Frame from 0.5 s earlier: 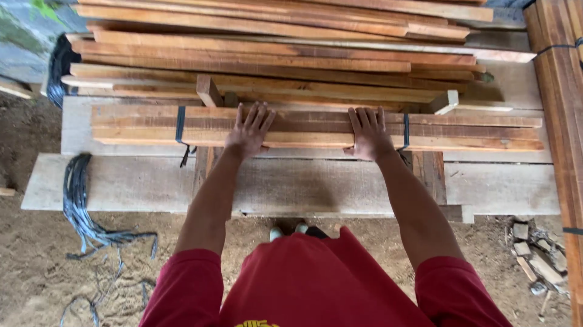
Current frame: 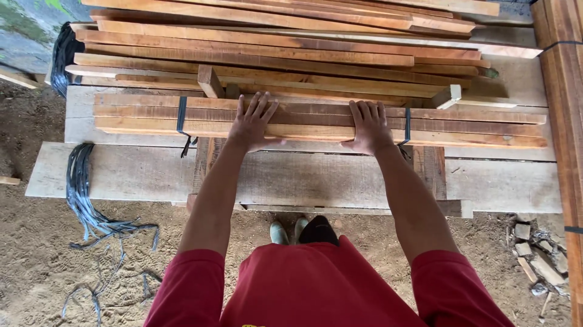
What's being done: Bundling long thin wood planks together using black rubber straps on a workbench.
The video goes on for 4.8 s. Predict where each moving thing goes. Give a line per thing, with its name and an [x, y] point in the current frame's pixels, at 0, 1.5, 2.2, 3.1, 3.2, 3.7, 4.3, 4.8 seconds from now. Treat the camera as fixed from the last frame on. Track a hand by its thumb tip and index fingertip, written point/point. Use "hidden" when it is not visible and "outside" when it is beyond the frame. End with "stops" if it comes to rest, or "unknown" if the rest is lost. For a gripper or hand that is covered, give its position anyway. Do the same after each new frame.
bundle of wood planks tied with black straps: [317, 122] [313, 121] [322, 122] [321, 118] [323, 116] [321, 122] [322, 120] [329, 131]
left hand: [280, 144]/[279, 101] [231, 141]/[238, 101] [279, 143]/[269, 105] [323, 150]/[319, 151] [314, 140]/[312, 146] [295, 126]/[292, 136] [295, 120]/[292, 129] [302, 123]/[295, 134]
right hand: [342, 143]/[351, 100] [399, 150]/[409, 107] [361, 144]/[374, 105] [348, 119]/[349, 99] [347, 117]/[351, 104] [348, 122]/[367, 121] [352, 133]/[347, 108] [363, 156]/[351, 125]

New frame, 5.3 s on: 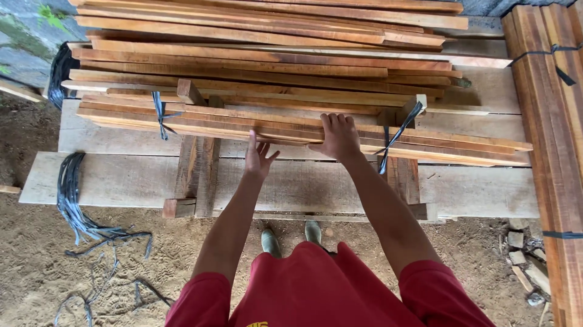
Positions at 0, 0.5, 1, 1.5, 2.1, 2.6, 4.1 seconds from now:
bundle of wood planks tied with black straps: [299, 130] [295, 134] [294, 142] [295, 129] stops
left hand: [251, 126]/[256, 138] [255, 126]/[253, 134] [251, 128]/[252, 146] [253, 134]/[252, 138] [254, 137]/[250, 146] [289, 154]/[285, 123] [255, 149]/[246, 110]
right hand: [320, 144]/[323, 118] [314, 152]/[321, 123] [310, 153]/[318, 127] [309, 135]/[326, 107] [312, 149]/[324, 113] [319, 152]/[323, 114] [336, 151]/[347, 119]

